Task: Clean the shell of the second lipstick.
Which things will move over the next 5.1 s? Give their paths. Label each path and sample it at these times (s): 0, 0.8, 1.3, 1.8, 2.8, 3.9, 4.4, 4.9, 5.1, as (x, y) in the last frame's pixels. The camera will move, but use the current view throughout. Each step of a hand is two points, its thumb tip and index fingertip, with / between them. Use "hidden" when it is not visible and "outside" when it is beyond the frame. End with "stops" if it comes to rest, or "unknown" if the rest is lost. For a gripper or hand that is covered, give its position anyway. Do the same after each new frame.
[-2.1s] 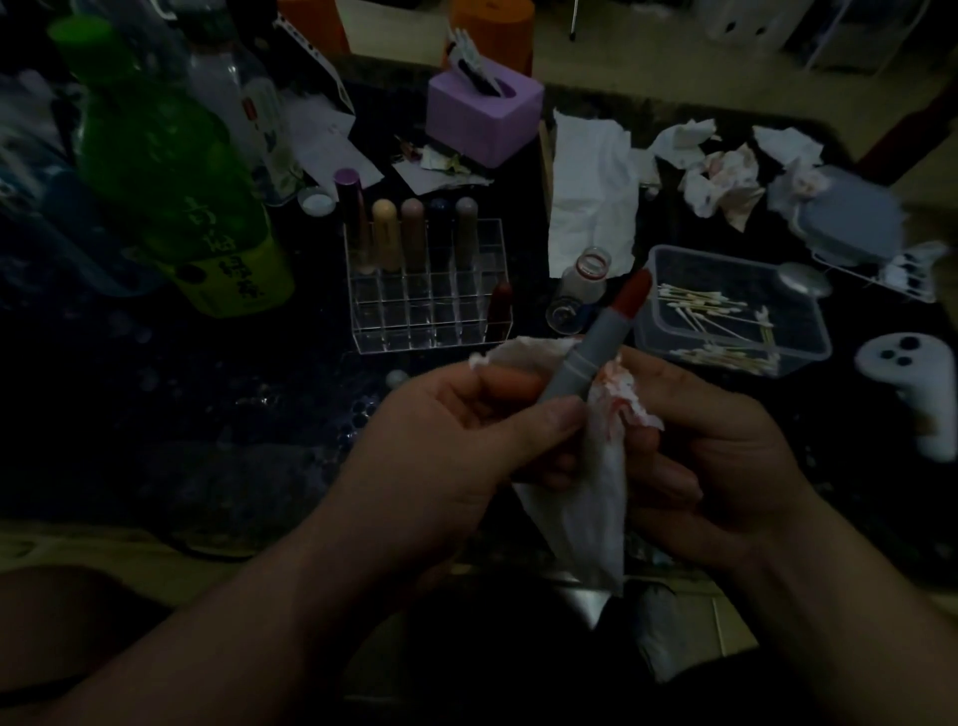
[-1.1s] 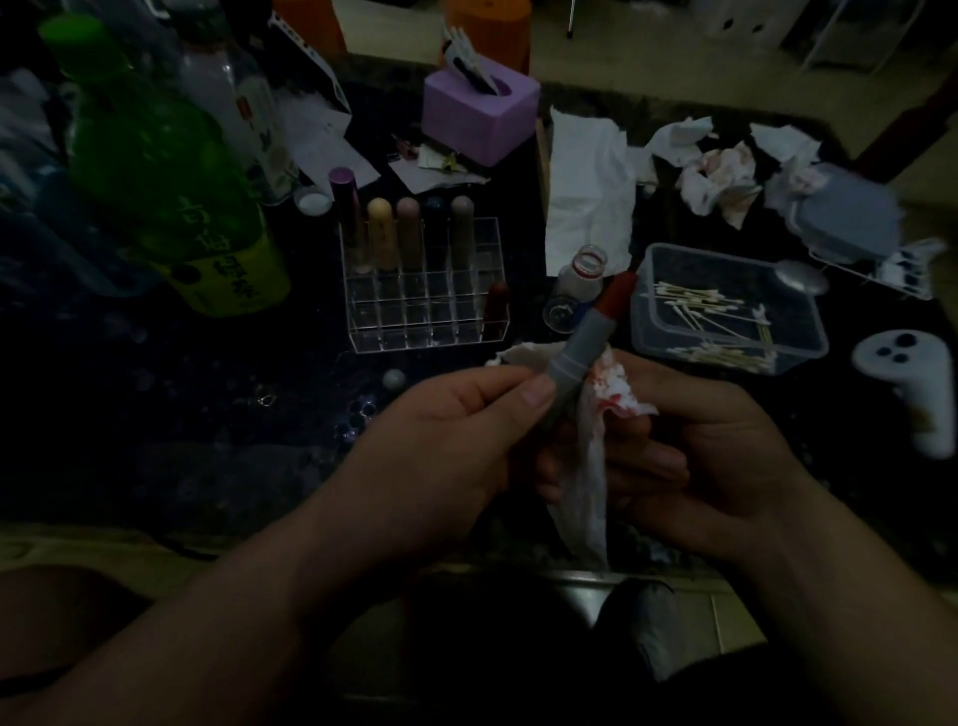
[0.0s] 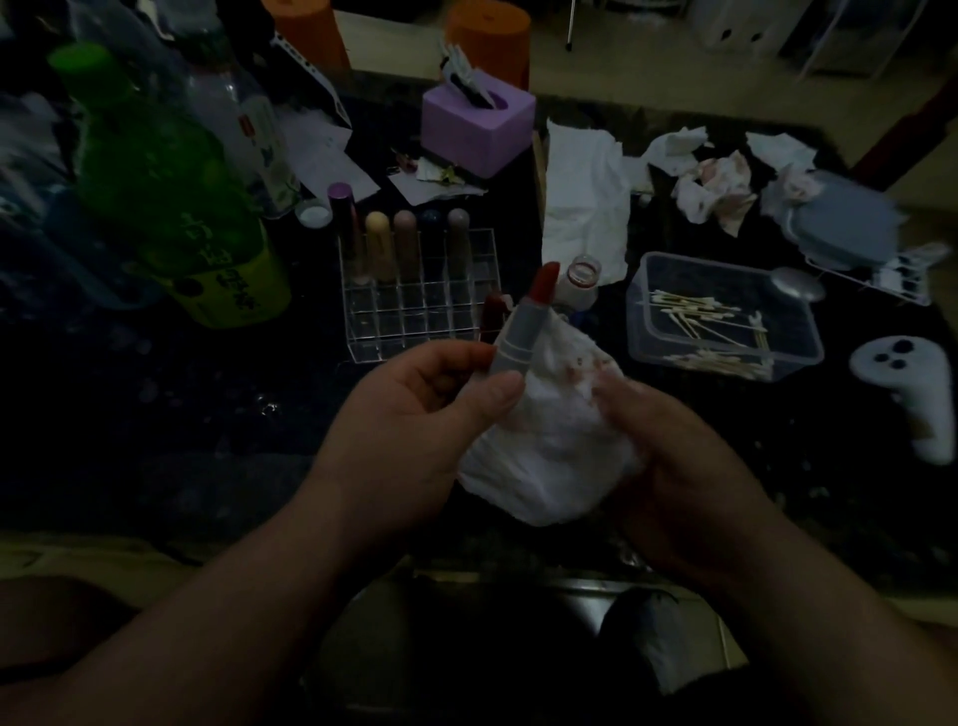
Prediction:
grey-blue lipstick with red tip: (521, 332) (450, 322) (453, 361) stops
grey-blue lipstick cap: hidden hidden hidden hidden (509, 476) (538, 440) (541, 470) (551, 459) (538, 452)
white tissue sheet with lipstick stains: (546, 427) (587, 492) (590, 508) (583, 507) (580, 563) (563, 448) (616, 551) (590, 528) (599, 536)
left hand: (510, 386)/(515, 362) (476, 348)/(467, 327) (468, 375)/(454, 355) (468, 378)/(448, 357) (498, 445)/(523, 460) (523, 414)/(544, 442) (543, 486)/(553, 434) (543, 447)/(559, 458) (552, 470)/(539, 424)
right hand: (591, 378)/(525, 372) (584, 453)/(598, 476) (581, 467)/(594, 481) (572, 461)/(582, 472) (540, 478)/(559, 485) (557, 457)/(567, 498) (550, 487)/(540, 482) (547, 475)/(549, 470) (553, 476)/(549, 470)

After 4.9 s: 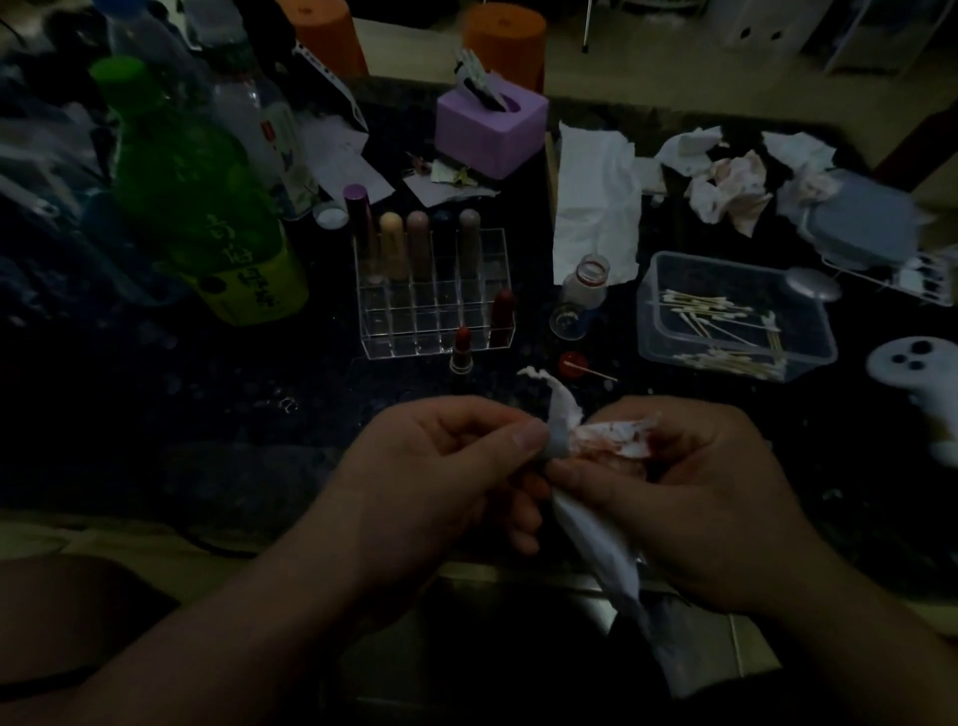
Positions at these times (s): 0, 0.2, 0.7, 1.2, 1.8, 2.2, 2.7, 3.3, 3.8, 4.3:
grey-blue lipstick cap: (548, 442) (536, 435) (536, 443) (530, 431) (529, 413) (514, 441) (508, 420) (447, 414) (428, 432) (480, 427)
white tissue sheet with lipstick stains: (591, 516) (599, 524) (592, 523) (576, 520) (575, 515) (570, 521) (584, 521) (544, 470) (554, 486) (532, 505)
left hand: (544, 435)/(562, 448) (554, 458)/(543, 415) (561, 399)/(551, 472) (538, 457)/(546, 419) (532, 435)/(548, 402) (521, 384)/(521, 490) (527, 419)/(537, 450) (464, 431)/(472, 397) (450, 516)/(438, 411) (492, 461)/(495, 409)
right hand: (550, 464)/(552, 460) (555, 465)/(552, 459) (557, 464)/(560, 459) (559, 454)/(547, 445) (564, 420)/(530, 416) (546, 439)/(524, 432) (558, 418)/(526, 432) (592, 406)/(565, 418) (561, 411)/(587, 438) (491, 467)/(480, 437)

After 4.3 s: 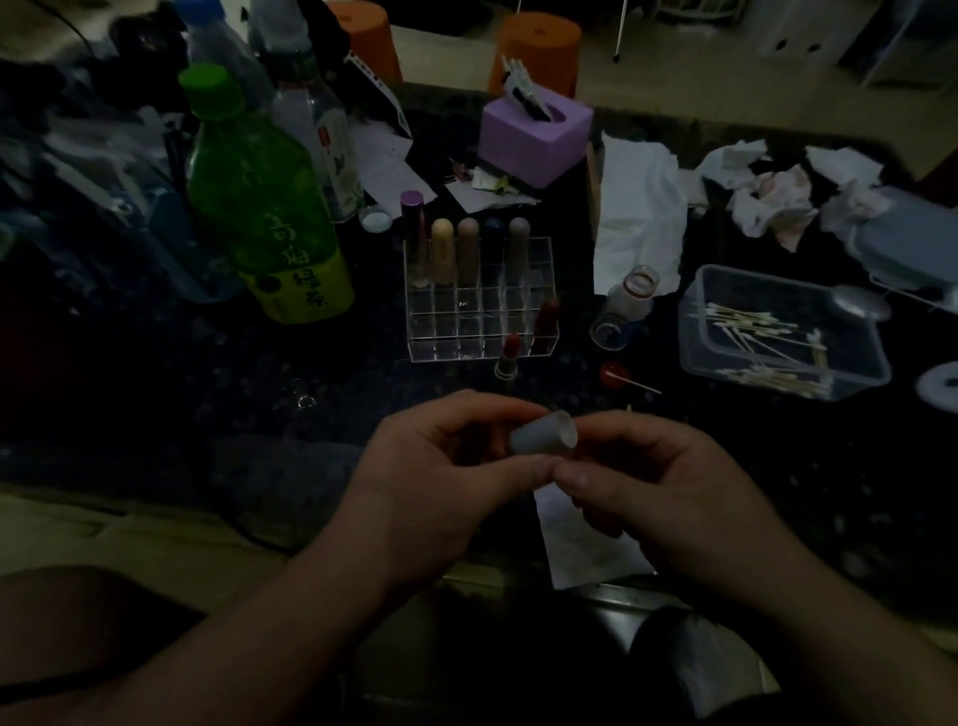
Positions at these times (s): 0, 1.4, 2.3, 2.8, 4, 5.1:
grey-blue lipstick with red tip: (507, 362) (511, 361) (566, 376) (586, 373) (573, 395) (531, 352)
grey-blue lipstick cap: (542, 436) (624, 471) (632, 439) (663, 429) (634, 432) (619, 416)
left hand: (557, 470)/(555, 418) (527, 365)/(513, 346) (584, 378)/(593, 400) (597, 375)/(621, 391) (599, 369)/(603, 382) (564, 351)/(549, 353)
right hand: (554, 476)/(540, 446) (590, 434)/(612, 451) (550, 427)/(577, 449) (566, 438)/(596, 448) (544, 452)/(590, 444) (594, 446)/(597, 397)

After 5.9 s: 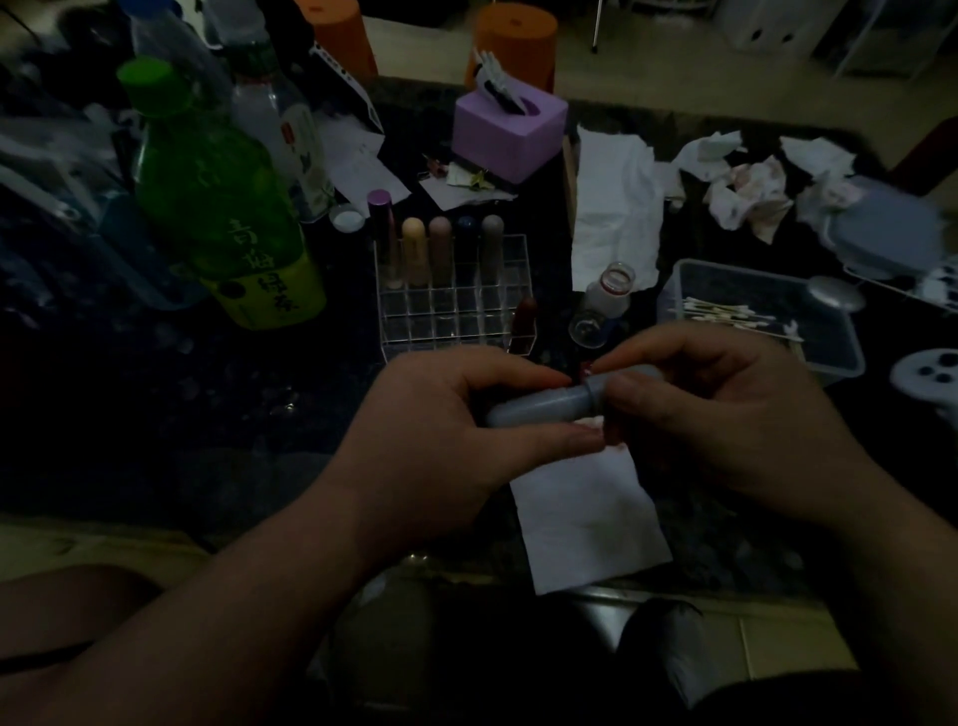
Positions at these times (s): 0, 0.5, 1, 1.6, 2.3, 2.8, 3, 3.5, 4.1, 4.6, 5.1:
grey-blue lipstick with red tip: (548, 406) (538, 417) (563, 429) (555, 449) (541, 346) (523, 288) (525, 290) (522, 299) (502, 323) (499, 323) (494, 323)
grey-blue lipstick cap: (627, 385) (546, 360) (577, 360) (561, 399) (563, 296) (522, 248) (522, 256) (519, 264) (498, 293) (498, 300) (499, 307)
mauve lipstick with dark red tip: (491, 262) (491, 262) (491, 262) (491, 262) (491, 262) (491, 262) (491, 262) (491, 262) (491, 262) (491, 262) (502, 233)
mauve lipstick cap: (493, 229) (493, 229) (493, 229) (493, 229) (493, 229) (493, 229) (493, 229) (493, 229) (493, 229) (491, 225) (539, 181)
left hand: (592, 442)/(579, 386) (544, 360)/(567, 420) (586, 385)/(582, 419) (592, 445)/(570, 447) (505, 323)/(501, 331) (394, 249)/(387, 295) (391, 246)/(381, 292) (383, 248)/(369, 299) (373, 248)/(361, 298) (360, 228)/(370, 297) (476, 311)/(452, 280)
right hand: (620, 383)/(596, 378) (549, 423)/(560, 312) (540, 471)/(571, 296) (539, 485)/(538, 349) (557, 310)/(558, 267) (520, 251)/(515, 226) (522, 262)/(517, 239) (520, 259)/(518, 247) (494, 292)/(491, 279) (485, 226)/(498, 180) (532, 170)/(536, 148)

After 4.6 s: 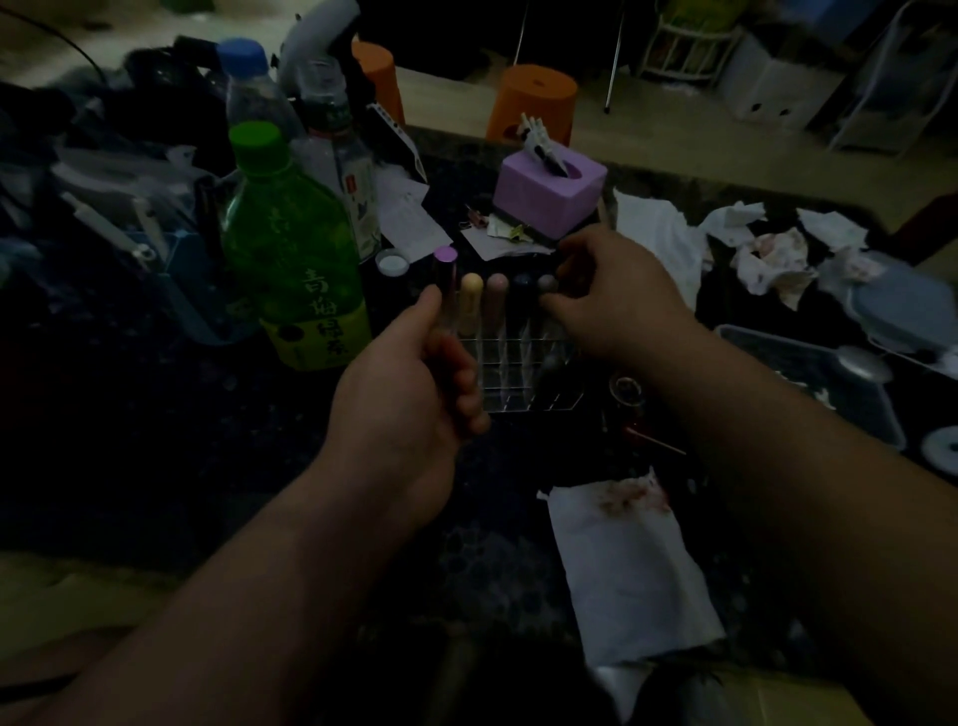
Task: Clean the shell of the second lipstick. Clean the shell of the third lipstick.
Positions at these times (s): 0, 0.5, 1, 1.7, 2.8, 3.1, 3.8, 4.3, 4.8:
mauve lipstick with dark red tip: (543, 319) (591, 307) (619, 505) (567, 402) (625, 414) (622, 436) (633, 438) (610, 419) (618, 414)
mauve lipstick cap: (548, 284) (633, 262) (663, 468) (602, 441) hidden hidden hidden hidden hidden
left hand: (445, 290)/(456, 360) (564, 381)/(533, 346) (651, 531)/(637, 523) (593, 433)/(589, 419) (660, 441)/(628, 407) (635, 438)/(642, 416) (629, 421)/(652, 417) (630, 414)/(635, 397) (664, 472)/(657, 453)
right hand: (544, 286)/(556, 243) (627, 252)/(634, 233) (663, 469)/(652, 463) (600, 445)/(610, 435) (608, 468)/(619, 477) (604, 479)/(621, 478) (660, 472)/(613, 498) (653, 438)/(560, 435) (657, 434)/(587, 439)

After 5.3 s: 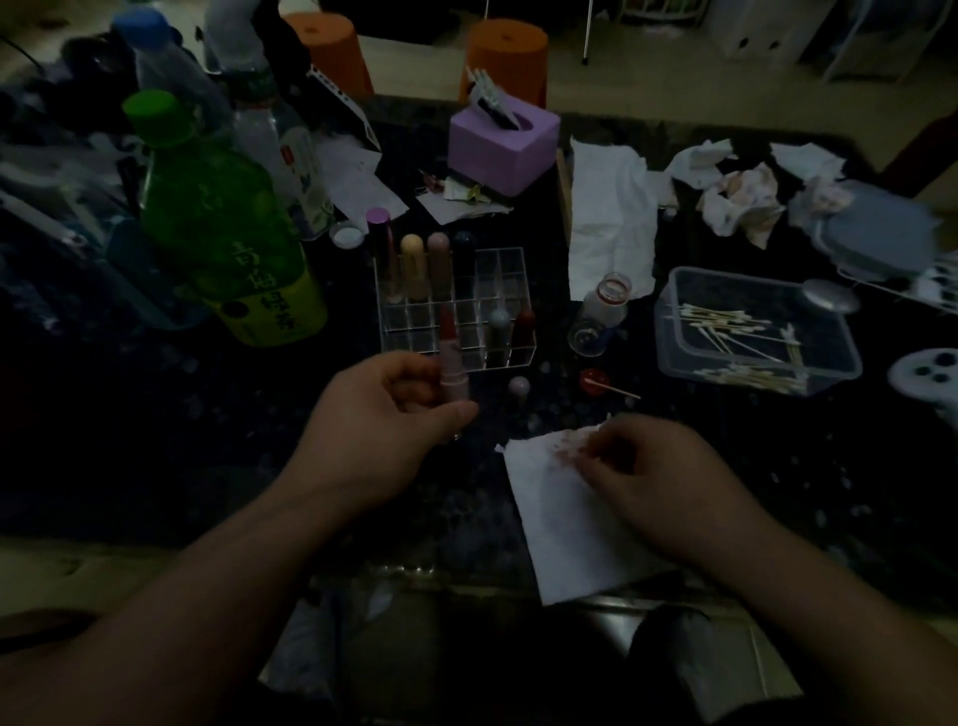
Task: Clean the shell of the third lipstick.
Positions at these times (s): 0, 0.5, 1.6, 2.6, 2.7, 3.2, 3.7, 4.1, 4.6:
white tissue sheet with lipstick stains: (575, 516) (560, 556) (649, 603) (609, 515) (627, 516) (638, 549) (645, 527) (668, 515) (668, 496)
mauve lipstick with dark red tip: (451, 367) (498, 401) (535, 408) (545, 430) (568, 435) (605, 441) (628, 435) (634, 429) (646, 420)
left hand: (476, 411)/(460, 382) (518, 451)/(514, 437) (555, 482)/(560, 454) (577, 503)/(573, 475) (581, 514)/(575, 491) (598, 515)/(612, 522) (608, 506)/(601, 503) (599, 471)/(618, 519) (618, 460)/(638, 492)
right hand: (574, 457)/(585, 466) (538, 457)/(555, 470) (621, 493)/(636, 511) (616, 463)/(601, 475) (633, 431)/(594, 443) (597, 500)/(595, 473) (607, 478)/(613, 440) (633, 458)/(617, 433) (656, 439)/(635, 419)

